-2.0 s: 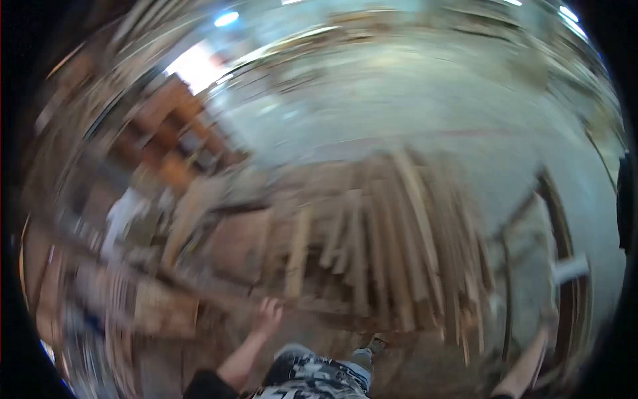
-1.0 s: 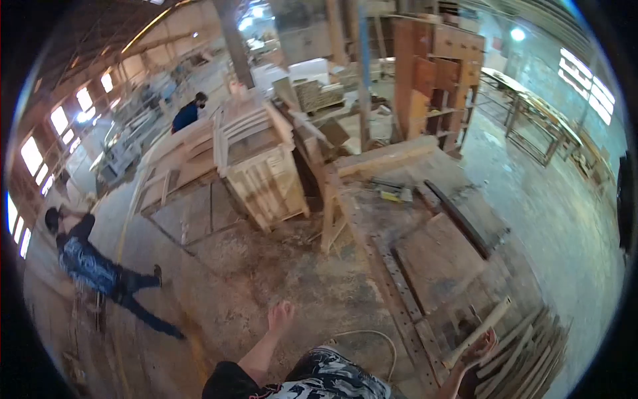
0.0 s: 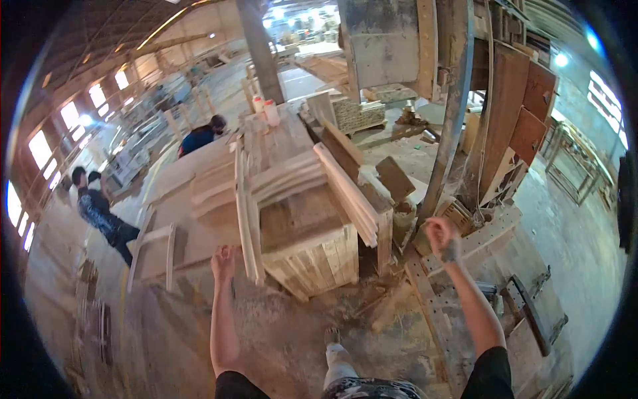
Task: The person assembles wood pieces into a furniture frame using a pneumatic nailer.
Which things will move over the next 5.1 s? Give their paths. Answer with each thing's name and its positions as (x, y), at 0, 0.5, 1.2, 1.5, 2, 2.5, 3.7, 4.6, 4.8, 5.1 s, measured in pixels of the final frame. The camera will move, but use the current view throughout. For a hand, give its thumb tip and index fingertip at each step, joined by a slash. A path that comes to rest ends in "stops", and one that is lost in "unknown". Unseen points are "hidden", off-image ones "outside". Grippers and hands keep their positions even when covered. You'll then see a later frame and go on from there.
pale wooden chair side frame: (291, 172) (287, 164) (558, 291) (546, 361) (520, 341) (511, 334) (502, 336) stops
slotted wooden rail: outside outside outside outside outside outside outside outside outside (538, 392)
left hand: (233, 247)/(227, 247) (245, 206)/(241, 200) (494, 353)/(488, 344) outside (491, 382)/(486, 384) (500, 349)/(497, 342) (546, 291)/(543, 286) (567, 251)/(565, 261) (567, 260)/(561, 269) (562, 282)/(560, 279)
right hand: (431, 228)/(431, 221) (346, 189)/(355, 186) unknown

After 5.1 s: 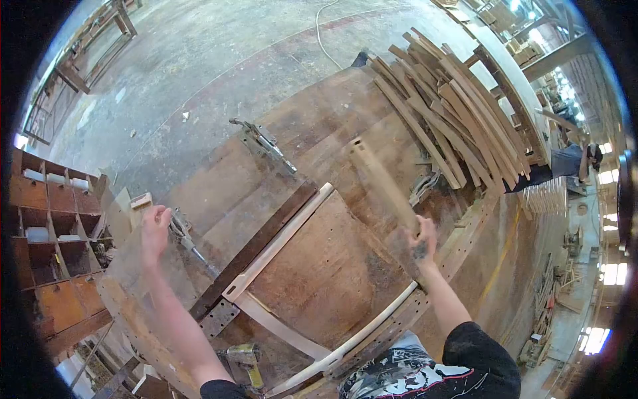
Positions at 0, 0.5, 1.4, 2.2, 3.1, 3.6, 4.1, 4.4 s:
yellow and grey pneumatic nailer: (243, 362) (243, 362) (243, 362) (243, 362) (243, 362) (243, 362) (239, 362) (229, 360)
slotted wooden rail: (385, 186) (373, 221) stops
left hand: (167, 210)/(163, 209) (172, 222)/(165, 227) (162, 232)/(160, 229) (159, 235)/(156, 231) (158, 230)/(151, 216) (196, 288)/(177, 285) (259, 370)/(232, 367) (242, 370)/(230, 373)
right hand: (406, 229)/(419, 216) (397, 258)/(407, 244) (438, 154)/(441, 160) (451, 152)/(448, 157) (412, 192)/(419, 202) (412, 192)/(421, 200) (343, 225)/(339, 215) (285, 259)/(280, 229)

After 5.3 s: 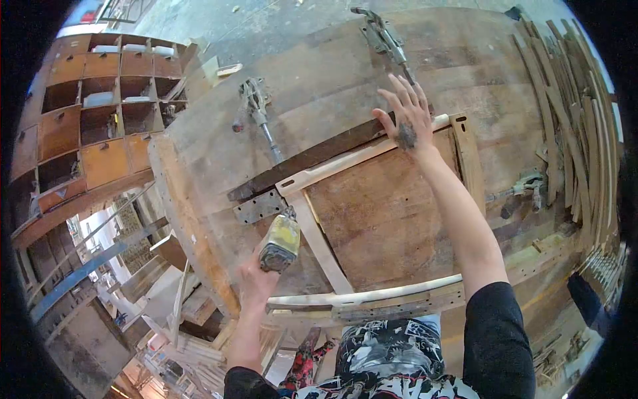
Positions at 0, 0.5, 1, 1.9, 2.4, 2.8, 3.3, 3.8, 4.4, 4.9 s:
yellow and grey pneumatic nailer: (279, 243) (289, 223) (291, 229) (332, 302) (362, 299) (408, 285) (420, 277) (416, 278) (411, 286) (398, 287)
slotted wooden rail: (471, 170) (471, 170) (471, 170) (471, 170) (471, 170) (471, 170) (480, 173) (516, 196) stops
thin brown wood strip: hidden hidden hidden hidden (570, 154) (570, 154) (570, 154) (575, 172) (521, 162) (462, 160)
left hand: (276, 264)/(265, 247) (278, 240)/(277, 216) (276, 249)/(275, 223) (320, 315)/(314, 301) (359, 311)/(344, 297) (401, 296)/(382, 288) (412, 291)/(390, 295) (411, 289)/(384, 297) (404, 296)/(386, 295) (391, 299)/(373, 290)
right hand: (377, 110)/(386, 91) (380, 120)/(391, 111) (380, 121)/(390, 111) (418, 214)/(437, 185) (532, 195)/(531, 197) (596, 177)/(591, 187) (504, 234)/(519, 209) (588, 199)/(597, 193) (556, 241)/(558, 223) (490, 201)/(501, 188)

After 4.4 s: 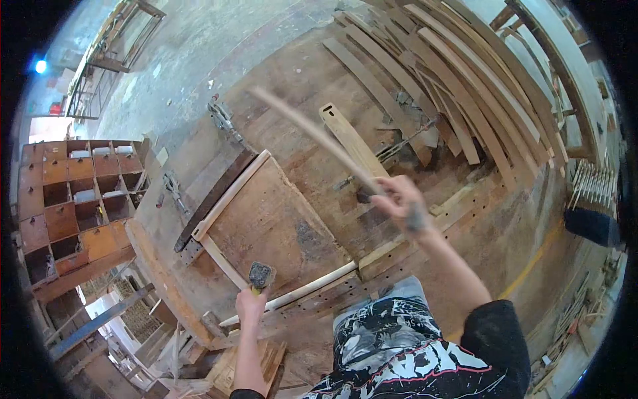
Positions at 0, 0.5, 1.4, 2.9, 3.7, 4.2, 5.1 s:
yellow and grey pneumatic nailer: (260, 277) (256, 277) (260, 259) (368, 239) (276, 115) (283, 121) (194, 244)
thin brown wood strip: (334, 150) (308, 173) (302, 198) (283, 193) (287, 195) (289, 197) (286, 180)
left hand: (267, 288)/(258, 290) (262, 292)/(252, 289) (277, 275)/(266, 272) (384, 247)/(363, 240) (287, 126)/(269, 129) (291, 126)/(274, 126) (202, 257)/(191, 251)
right hand: (375, 198)/(380, 179) (317, 195)/(321, 181) (327, 243)/(337, 226) (320, 252)/(318, 239) (291, 190)/(288, 164) stops

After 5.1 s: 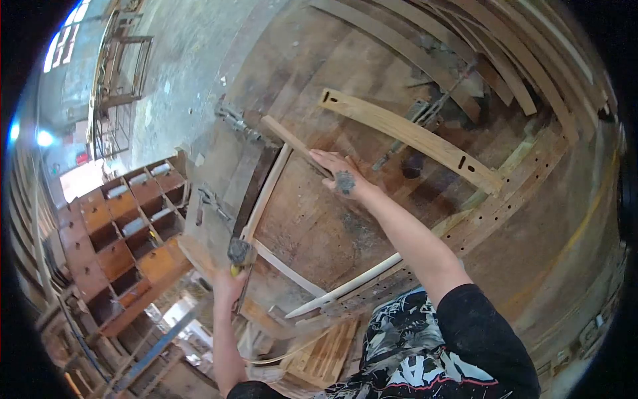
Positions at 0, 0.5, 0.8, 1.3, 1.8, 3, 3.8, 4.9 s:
pale wooden chair side frame: (286, 270) (286, 270) (286, 270) (286, 270) (281, 266) (277, 277) (267, 285) (245, 316)
yellow and grey pneumatic nailer: (239, 256) (264, 283) (266, 284) stops
thin brown wood strip: (321, 166) (328, 168) (328, 164) (331, 168) (325, 175) (334, 190) (341, 188) (166, 386)
left hand: (246, 272)/(235, 267) (269, 294)/(252, 288) (256, 285)/(250, 282) (166, 242)/(171, 235) (290, 268)/(284, 273) (278, 274)/(283, 272) (279, 282)/(281, 276) (267, 296)/(273, 282)
right hand: (327, 181)/(313, 152) (377, 231)/(379, 215) (375, 232)/(378, 215) (377, 230)/(381, 217) (375, 233)/(376, 225) (390, 249)/(389, 238) (381, 279)/(383, 247) outside

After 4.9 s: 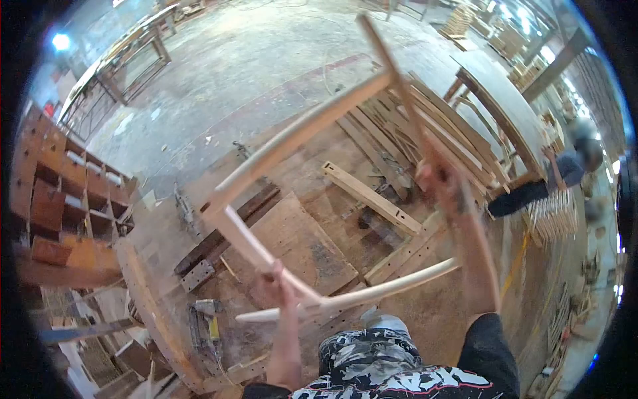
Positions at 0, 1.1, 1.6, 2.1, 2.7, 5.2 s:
pale wooden chair side frame: (267, 259) (213, 281) (228, 290) (156, 354) (124, 365) hidden
yellow and grey pneumatic nailer: (205, 320) (205, 320) (205, 320) (208, 317) (125, 342) hidden
thin brown wood strip: (414, 120) (192, 133) (198, 224) (146, 298) (134, 257) hidden
left hand: (275, 262)/(269, 264) (300, 221)/(315, 216) (301, 243)/(320, 246) (217, 332)/(198, 327) (127, 355)/(128, 354) unknown
right hand: (419, 168)/(421, 144) (146, 209)/(73, 219) (160, 270)/(122, 287) (157, 298)/(134, 304) (180, 242)/(116, 263) unknown

